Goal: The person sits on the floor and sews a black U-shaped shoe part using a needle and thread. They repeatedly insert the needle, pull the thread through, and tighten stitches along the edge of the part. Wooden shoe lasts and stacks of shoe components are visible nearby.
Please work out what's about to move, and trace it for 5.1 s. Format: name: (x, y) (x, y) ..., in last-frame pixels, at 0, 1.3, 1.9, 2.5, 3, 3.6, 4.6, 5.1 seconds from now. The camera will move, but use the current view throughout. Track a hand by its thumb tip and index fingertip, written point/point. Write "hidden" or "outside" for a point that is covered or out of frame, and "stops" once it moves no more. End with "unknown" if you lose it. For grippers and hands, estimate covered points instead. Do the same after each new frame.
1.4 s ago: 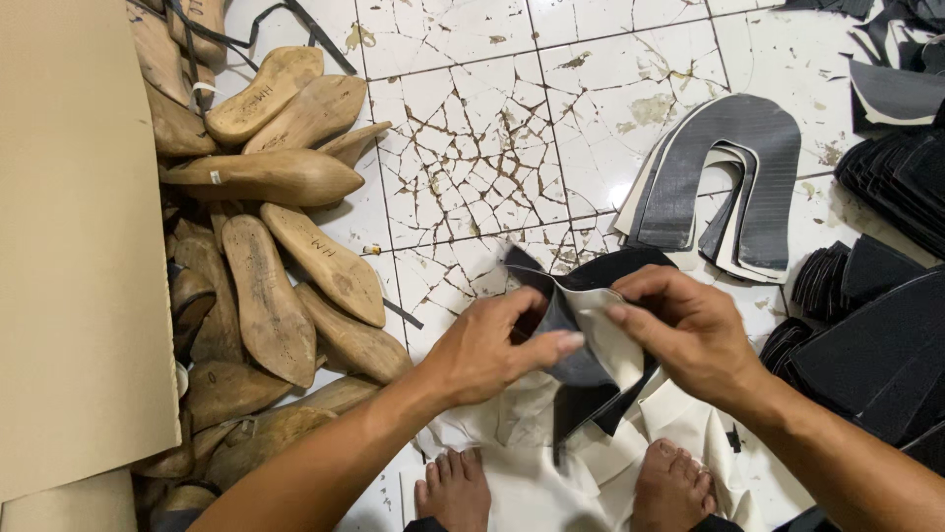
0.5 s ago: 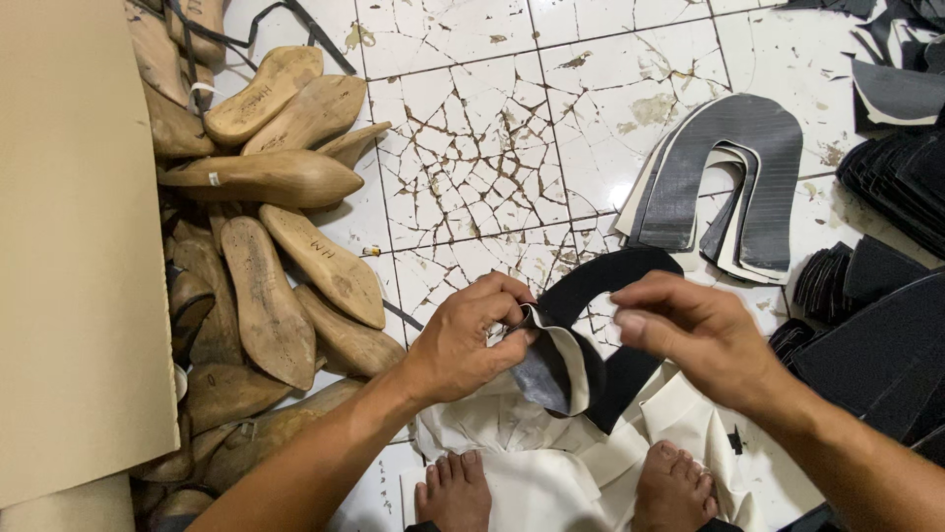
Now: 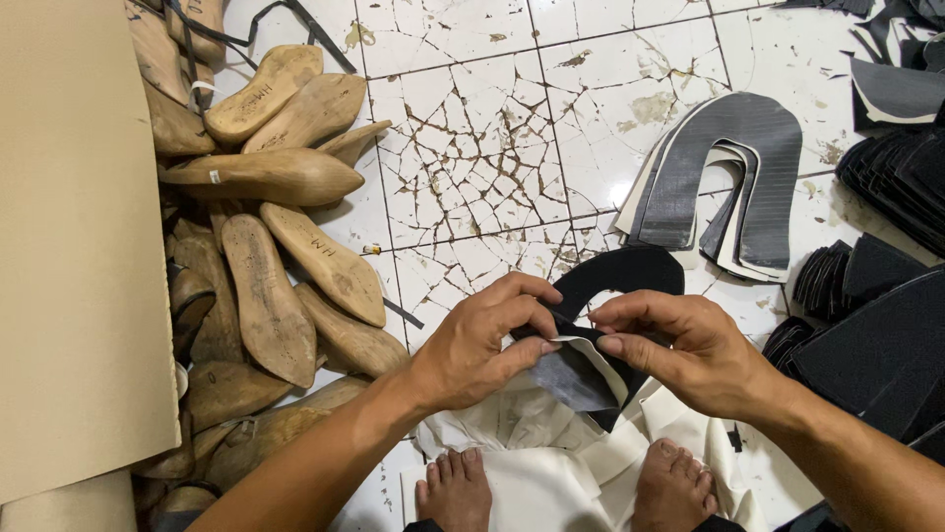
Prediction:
grey U-shaped shoe piece: (569, 375) (585, 347) (605, 365) (606, 326) (535, 302) (412, 264) (560, 321) (542, 327)
cream U-shaped shoe piece with black back: (594, 355) (592, 310) (593, 317) (640, 278) (786, 187) (835, 175) (566, 272) (563, 274)
left hand: (548, 352)/(547, 337) (552, 347)/(549, 298) (562, 357)/(561, 288) (573, 329)/(543, 360) (448, 305)/(467, 303) (360, 267)/(363, 244) (538, 333)/(542, 316) (546, 333)/(530, 323)
right hand: (614, 352)/(594, 328) (599, 332)/(598, 273) (589, 335)/(582, 318) (647, 249)/(640, 255) (861, 114)/(874, 120) (839, 196)/(846, 191) (562, 350)/(561, 295) (579, 342)/(573, 308)

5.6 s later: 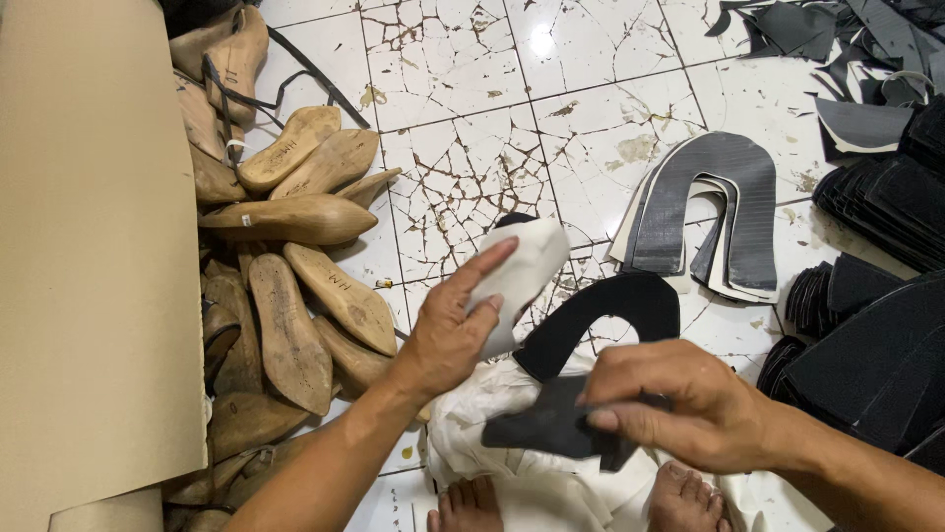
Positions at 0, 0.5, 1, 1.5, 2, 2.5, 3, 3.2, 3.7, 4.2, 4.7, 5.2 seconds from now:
grey U-shaped shoe piece: (561, 421) (578, 315) (581, 323) (601, 293) (768, 186) (743, 175) stops
cream U-shaped shoe piece with black back: (524, 269) (561, 277) (566, 290) (573, 257) (730, 159) hidden hidden hidden hidden hidden hidden hidden
grey U-shaped shoe piece with black back: hidden hidden hidden hidden hidden outside outside outside (609, 255) (571, 294) (577, 296) (581, 308)
cream U-shaped shoe piece with black back: hidden hidden hidden hidden hidden hidden outside outside (603, 258) (566, 296) (570, 298) (572, 312)
left hand: (499, 302)/(516, 243) (539, 323)/(552, 291) (542, 331)/(557, 297) (554, 358)/(555, 312) (707, 220)/(692, 218) (607, 363)/(593, 348) (612, 390)/(598, 367) (626, 377)/(614, 356) (606, 296)/(630, 307) (556, 328)/(565, 322) (575, 343)/(579, 339) (580, 364)/(583, 355)
right hand: (614, 423)/(594, 430) (615, 315)/(605, 308) (614, 323)/(609, 305) (655, 307)/(650, 307) (848, 170)/(853, 167) outside outside outside (638, 322)/(638, 289) (598, 340)/(589, 334) (602, 329)/(588, 343) (602, 354)/(593, 370)

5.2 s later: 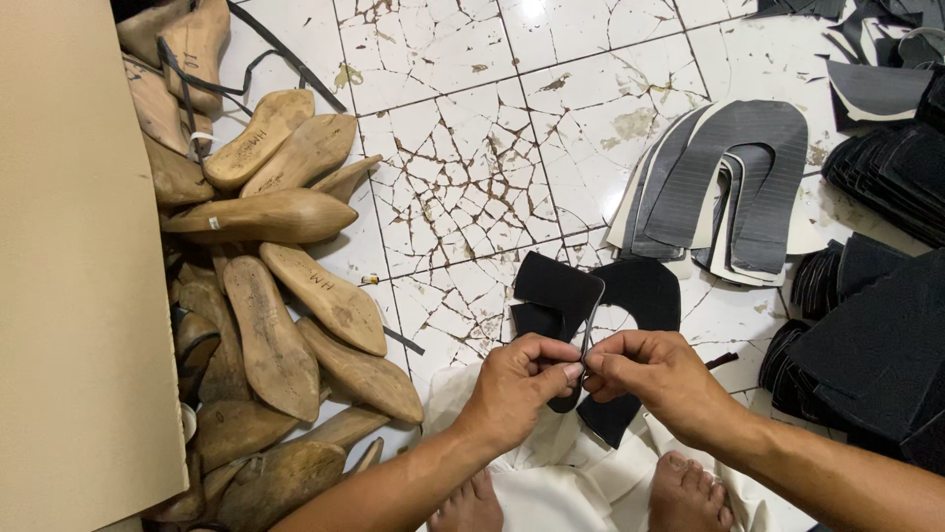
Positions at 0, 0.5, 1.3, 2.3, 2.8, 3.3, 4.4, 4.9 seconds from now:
grey U-shaped shoe piece with black back: (573, 310) (579, 315) (578, 316) (574, 318) (598, 365) (576, 328) (570, 247) (597, 217)
cream U-shaped shoe piece with black back: (564, 313) (569, 318) (567, 319) (564, 321) (572, 361) (555, 338) (528, 251) (502, 220)
left hand: (573, 368)/(577, 358) (575, 380)/(581, 369) (589, 375)/(592, 369) (583, 382)/(582, 374) (556, 360)/(544, 349) (561, 354)/(551, 371) (531, 271)/(530, 311) (489, 259)/(515, 262)
right hand: (595, 357)/(587, 372) (595, 373)/(590, 388) (607, 376)/(602, 386) (608, 390)/(607, 395) (626, 372)/(631, 385) (592, 386)/(595, 371) (564, 331)/(568, 280) (626, 246)/(622, 260)

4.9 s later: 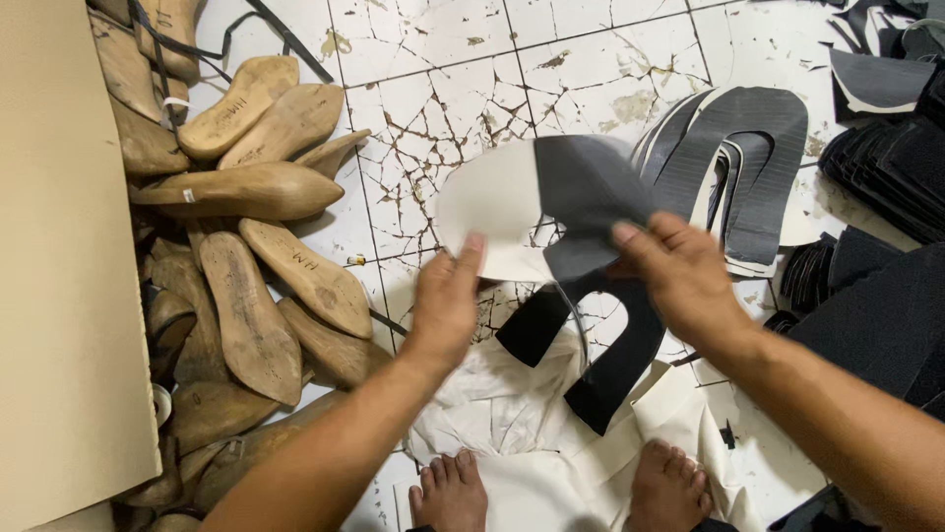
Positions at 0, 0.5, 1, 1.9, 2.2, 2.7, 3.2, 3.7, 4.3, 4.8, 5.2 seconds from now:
grey U-shaped shoe piece with black back: (591, 199) (816, 173) (642, 355) (598, 266) (605, 248) (776, 137) (730, 147) stops
cream U-shaped shoe piece with black back: (492, 199) (308, 165) (492, 194) (557, 233) (561, 205) (687, 137) hidden hidden hidden hidden hidden
black two-layer U-shaped shoe piece: hidden hidden hidden hidden hidden hidden outside outside outside (771, 296) (594, 319)
left hand: (478, 240)/(504, 244) (264, 175)/(281, 175) (478, 209)/(501, 198) (563, 289)/(589, 271) (575, 275)/(593, 251) (699, 178)/(672, 148) (563, 329)/(556, 308) (562, 362)/(560, 348) (567, 341)/(567, 327) (633, 350)/(643, 331) (566, 337)/(576, 330)
right hand: (619, 230)/(614, 245) (800, 238)/(792, 228) (652, 312)/(632, 282) (644, 292)/(641, 193) (672, 266)/(659, 260) (852, 99)/(870, 89) (855, 261)/(900, 253) (884, 283)/(909, 239) outside (700, 321)/(704, 299) (611, 354)/(591, 348)

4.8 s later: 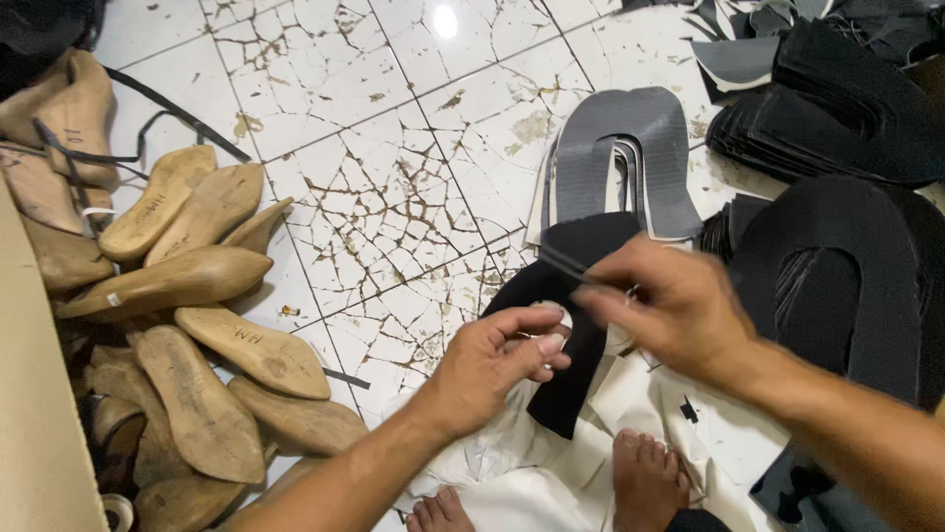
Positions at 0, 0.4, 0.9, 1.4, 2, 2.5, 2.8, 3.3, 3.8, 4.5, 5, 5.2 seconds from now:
black two-layer U-shaped shoe piece: (583, 266) (484, 320) (492, 316) (485, 333) (483, 341) (481, 344) (480, 345) (479, 350) (477, 348) (474, 352) stops
left hand: (547, 341)/(560, 322) (492, 343)/(503, 334) (501, 351)/(507, 337) (492, 356)/(506, 365) (496, 372)/(507, 382) (496, 381)/(503, 394) (497, 389)/(503, 404) (497, 400)/(501, 414) (492, 398)/(500, 401) (495, 404)/(498, 413) (490, 412)/(493, 420) (491, 413)/(492, 422)
right hand: (591, 300)/(591, 280) (527, 349)/(512, 347) (531, 348)/(520, 352) (524, 370)/(513, 357) (522, 381)/(512, 376) (519, 388)/(511, 385) (519, 395)/(515, 397) (518, 400)/(516, 408) (516, 390)/(512, 398) (513, 403)/(513, 413) (508, 411)/(510, 417) (506, 412)/(508, 418)

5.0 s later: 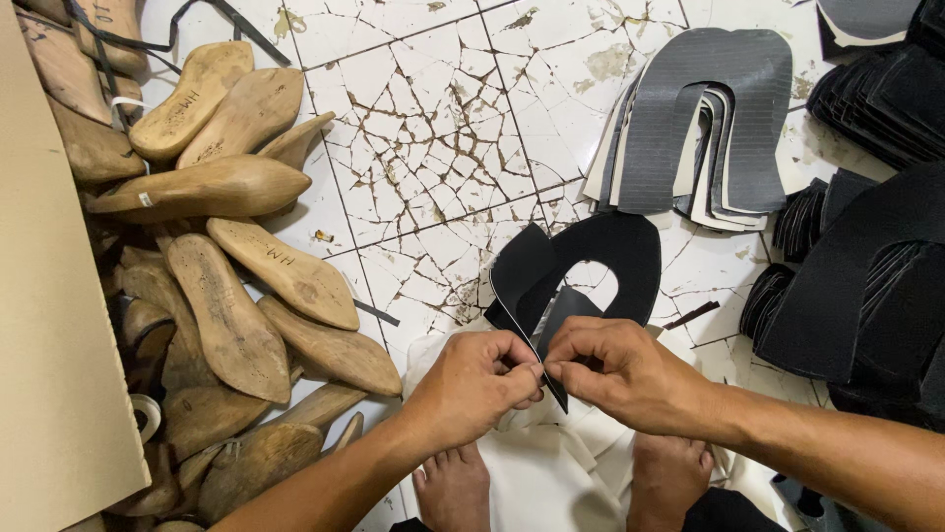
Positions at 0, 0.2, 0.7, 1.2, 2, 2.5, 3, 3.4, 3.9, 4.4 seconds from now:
black two-layer U-shaped shoe piece: (532, 313) (531, 314) (533, 317) (536, 315) (531, 265) (531, 253) (536, 258) (534, 274) (554, 261) (498, 256)
left hand: (536, 371)/(536, 379) (536, 372)/(535, 381) (538, 379)/(534, 390) (535, 383)/(532, 388) (537, 307)/(532, 311) (538, 293)/(533, 298) (518, 258)/(521, 255) (483, 280)/(501, 269) (515, 271)/(514, 227) (529, 282)/(533, 272)
right hand: (556, 373)/(554, 379) (554, 374)/(553, 379) (557, 377)/(554, 386) (557, 378)/(553, 382) (557, 306)/(556, 315) (554, 288)/(554, 296) (554, 317)/(553, 312) (578, 251)/(593, 192) (568, 258)/(567, 252) (559, 294)/(542, 293)

